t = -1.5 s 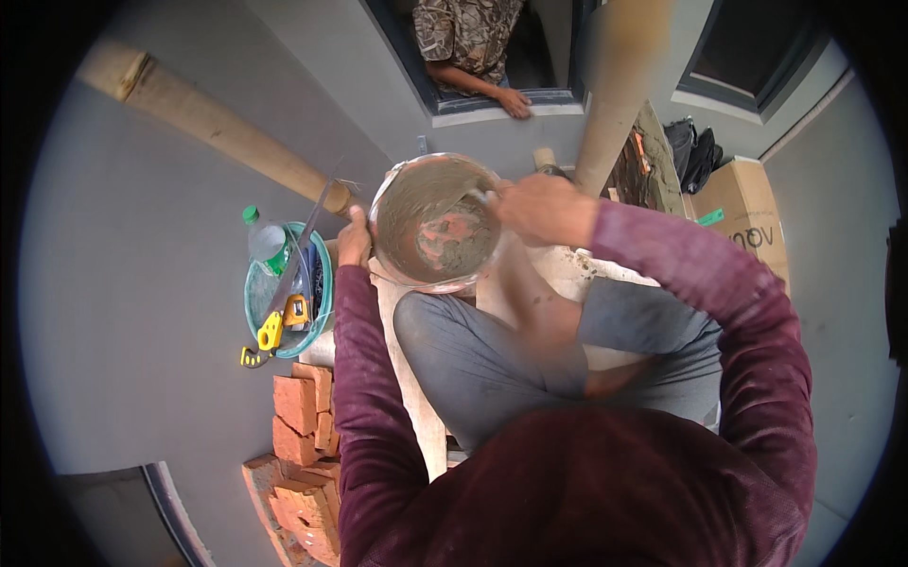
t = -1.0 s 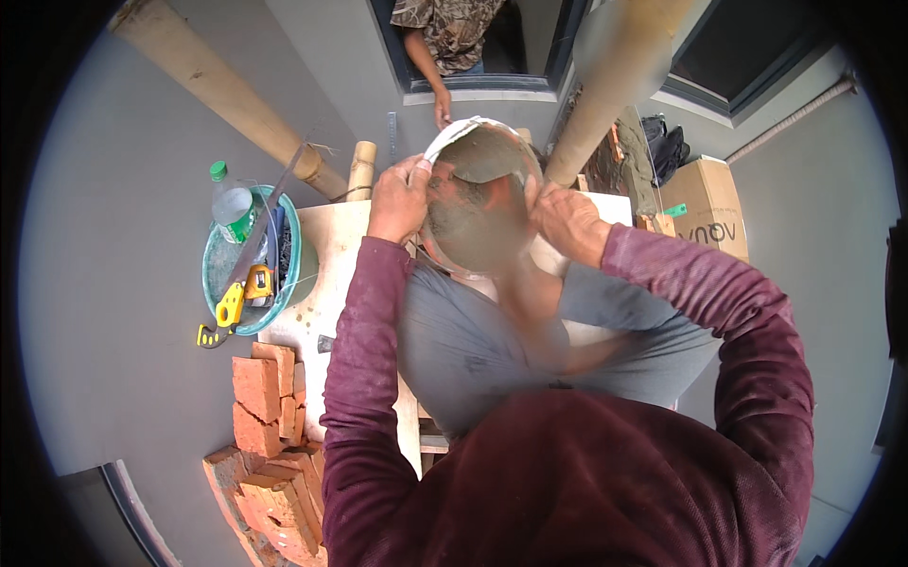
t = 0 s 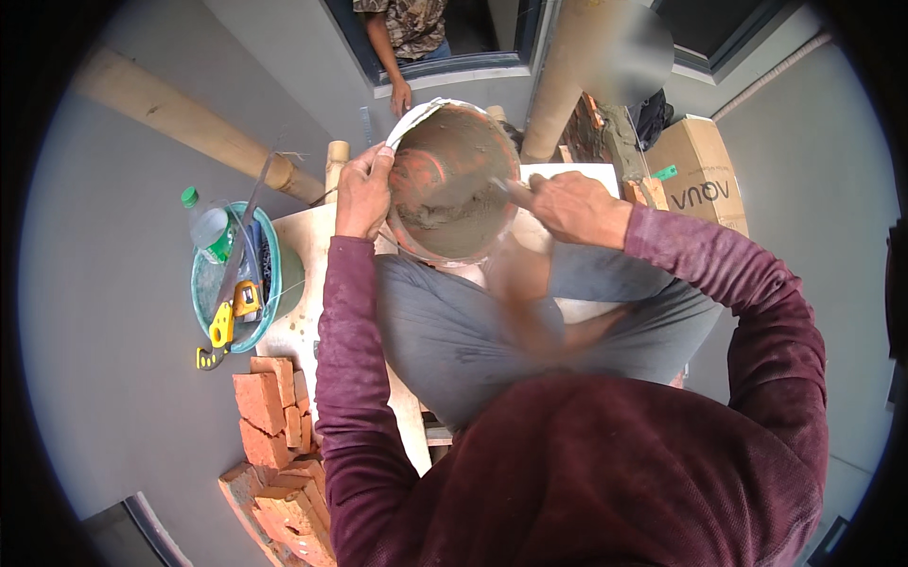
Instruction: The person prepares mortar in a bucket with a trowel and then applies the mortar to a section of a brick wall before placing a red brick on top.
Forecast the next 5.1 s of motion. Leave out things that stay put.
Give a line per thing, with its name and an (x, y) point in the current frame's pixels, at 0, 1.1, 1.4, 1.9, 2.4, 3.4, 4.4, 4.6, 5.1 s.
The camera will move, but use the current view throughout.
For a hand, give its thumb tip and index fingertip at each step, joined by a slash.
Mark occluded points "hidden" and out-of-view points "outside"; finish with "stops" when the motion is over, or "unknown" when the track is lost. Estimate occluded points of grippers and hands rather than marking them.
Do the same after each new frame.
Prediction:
white and orange mortar bucket: (450, 181) (457, 195) (435, 202) (368, 207) (372, 207) (368, 206) (373, 159) (355, 88) (401, 86)
metal trowel with wooden handle: (475, 191) (465, 228) (450, 220) (644, 161) (647, 113) (627, 108) (650, 135) (667, 155) (670, 152)
left hand: (387, 148)/(391, 144) (406, 164)/(404, 153) (380, 177)/(377, 169) (296, 191)/(307, 193) (300, 196)/(318, 197) (300, 194)/(315, 196) (308, 138)/(315, 137) (312, 83)/(318, 86) (367, 75)/(375, 82)
right hand: (549, 213)/(511, 180) (509, 245)/(515, 252) (506, 247)/(495, 257) (695, 226)/(668, 218) (654, 131)/(652, 140) (629, 122)/(634, 135) (642, 168)/(648, 171) (678, 191)/(682, 200) (673, 190)/(676, 191)

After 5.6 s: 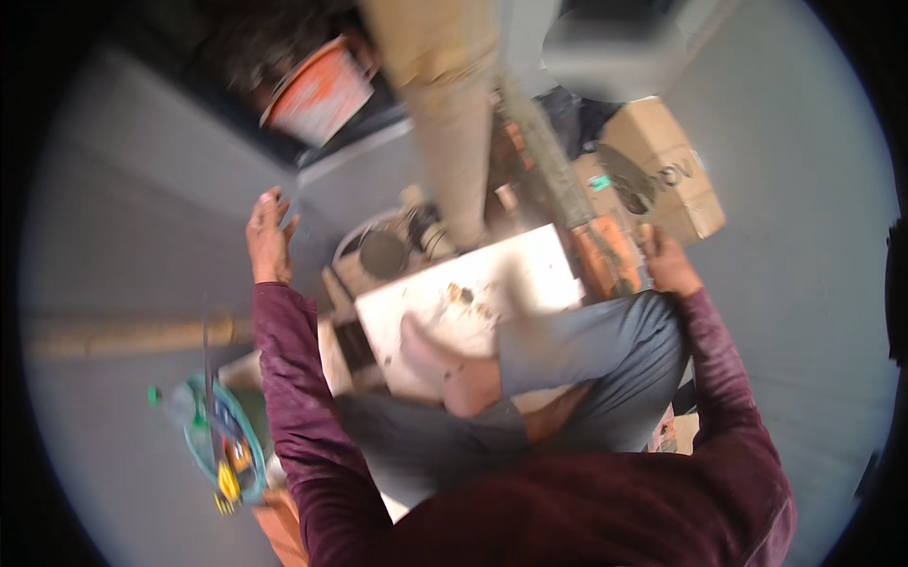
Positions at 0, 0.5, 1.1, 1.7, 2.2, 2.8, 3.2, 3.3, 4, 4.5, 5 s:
metal trowel with wooden handle: (627, 181) (574, 225) (535, 267) (520, 289) (605, 128) (565, 148) (567, 170) (572, 185) (618, 200) (601, 205) (665, 185)
left hand: (262, 204)/(275, 199) (400, 501)/(370, 483) (488, 308)/(439, 278) (496, 310)/(457, 276) (353, 431)/(320, 410) (412, 496)/(380, 495) (417, 498)/(384, 498) (417, 499)/(385, 497) (410, 502)/(377, 500) (403, 505)/(373, 498) (404, 505)/(371, 497)
right hand: (641, 247)/(646, 237) (603, 303)/(602, 291) (592, 290)/(586, 273) (583, 316)/(577, 301) (628, 182)/(628, 169) (583, 163)/(586, 167) (591, 178)/(596, 187) (598, 192)/(604, 201) (642, 257)/(646, 245) (604, 263)/(608, 256) (672, 232)/(670, 237)

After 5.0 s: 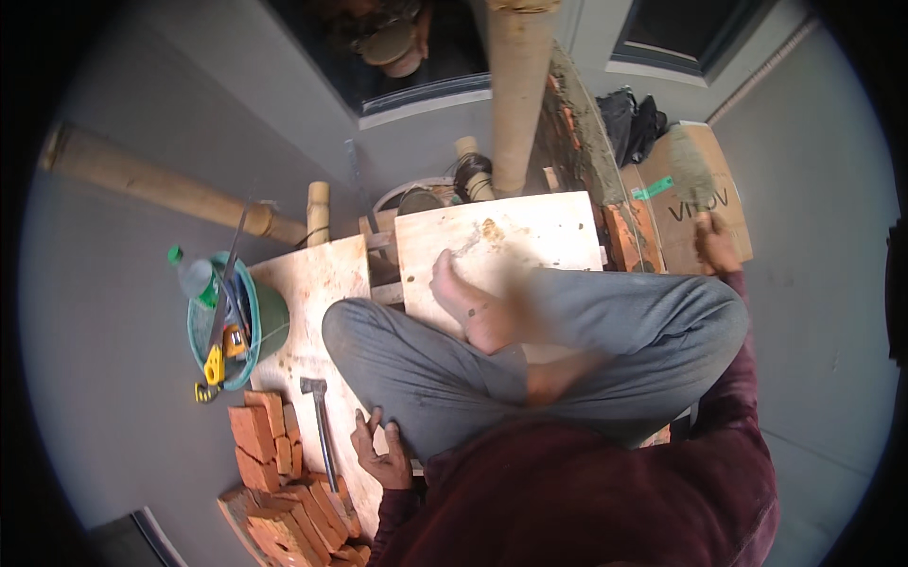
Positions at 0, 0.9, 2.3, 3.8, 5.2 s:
metal trowel with wooden handle: (692, 173) hidden (354, 60) (350, 110) (373, 259)
orange mortar bucket with wire handle: (393, 47) (393, 47) (371, 135) (354, 265) (354, 265)
left hand: (388, 428)/(356, 411) (270, 183)/(264, 175) (291, 187)/(315, 164) (304, 393)/(304, 377) (388, 451)/(360, 440)
right hand: (694, 216)/(693, 223) (819, 275)/(810, 216) (337, 37)/(331, 39) (349, 141)/(355, 113) (417, 247)/(427, 232)

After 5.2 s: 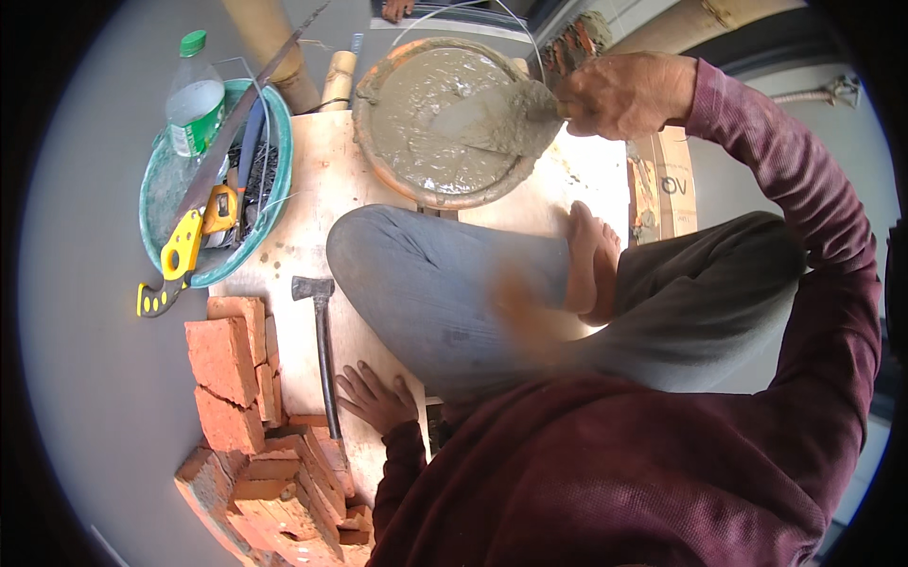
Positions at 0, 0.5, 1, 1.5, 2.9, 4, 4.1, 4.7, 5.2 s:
metal trowel with wooden handle: (511, 118) (549, 116) (479, 124) (538, 120) (621, 57) (608, 76) (616, 82) (629, 80) (628, 80)
left hand: (396, 376)/(359, 365) (384, 383)/(359, 372) (472, 283)/(450, 278) (297, 358)/(295, 358) outside outside unknown
right hand: (590, 119)/(595, 111) (630, 131)/(634, 117) (552, 151)/(555, 139) (614, 156)/(583, 133) (619, 83)/(619, 85) (612, 105)/(612, 108) (621, 104)/(621, 109) (641, 94)/(637, 101) (632, 98)/(634, 108)

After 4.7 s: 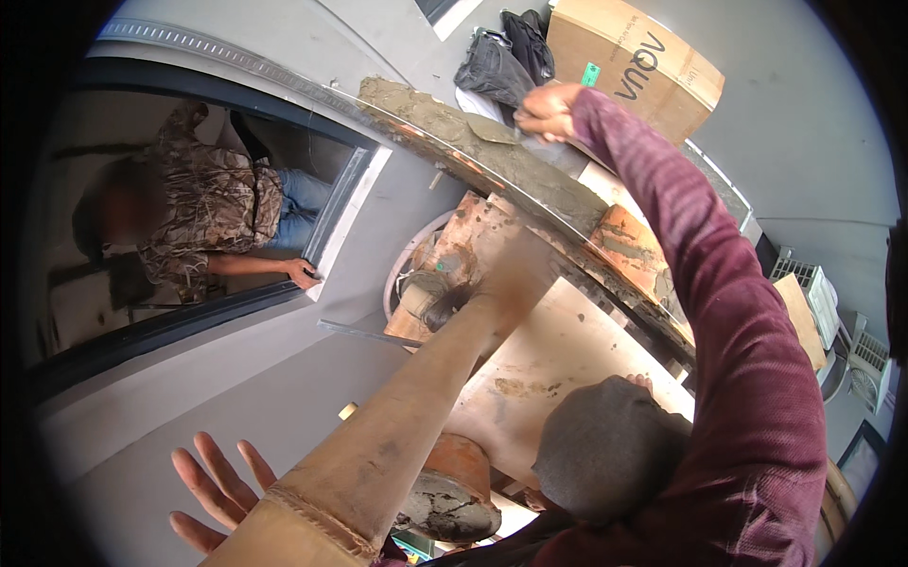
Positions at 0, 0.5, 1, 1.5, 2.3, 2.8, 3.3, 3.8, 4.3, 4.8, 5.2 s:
metal trowel with wooden handle: (492, 130) (492, 136) (586, 182) (477, 515) (445, 509) (444, 524) (537, 385) (527, 135) (469, 94) (440, 113) (473, 140)
left hand: outside/(158, 497) outside/(156, 472) outside/(325, 560) outside outside outside (314, 552)/(257, 522) (324, 544)/(270, 526) outside/(267, 559) (310, 529)/(276, 519) (307, 535)/(286, 525)
right hand: (522, 127)/(531, 136) (522, 152)/(539, 152) (646, 185)/(655, 184) (593, 549)/(552, 543) (462, 505)/(464, 493) (504, 510)/(484, 498) (663, 391)/(633, 371) (601, 170)/(587, 160) (509, 125)/(513, 117) (480, 136)/(481, 133) (546, 160)/(538, 153)

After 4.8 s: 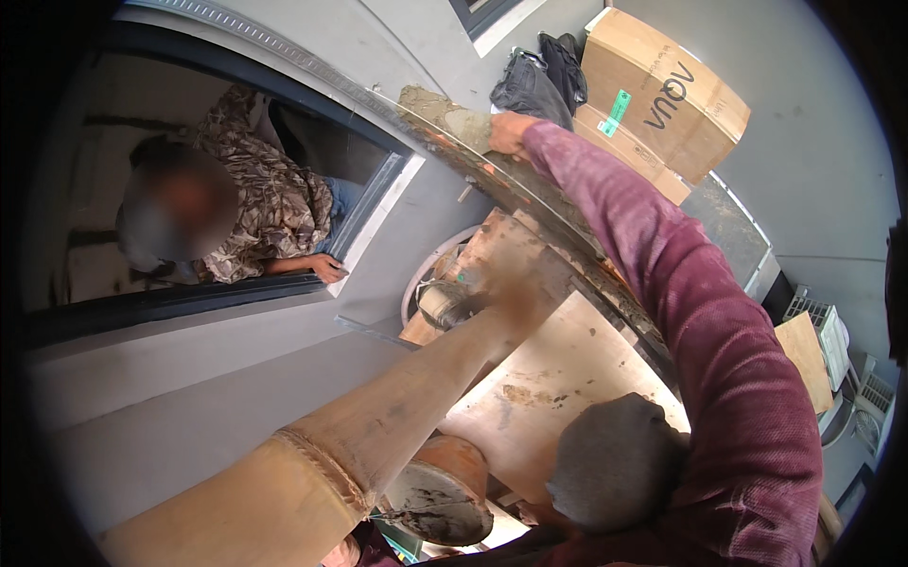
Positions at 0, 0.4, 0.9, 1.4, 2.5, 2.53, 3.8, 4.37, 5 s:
metal trowel with wooden handle: (471, 129) (501, 156) (508, 152) (459, 140) (563, 178) (567, 183) (445, 505) (436, 551) hidden
left hand: (301, 509)/(268, 495) (297, 516)/(277, 505) (291, 516)/(280, 494) (294, 525)/(287, 508) (293, 514)/(282, 497) (294, 515)/(281, 498) outside outside outside
right hand: (508, 153)/(509, 151) (568, 180)/(561, 173) (572, 174)/(564, 173) (492, 150)/(495, 146) (588, 178)/(597, 188) (594, 184)/(602, 194) (441, 500)/(441, 497) (407, 549)/(394, 551) outside

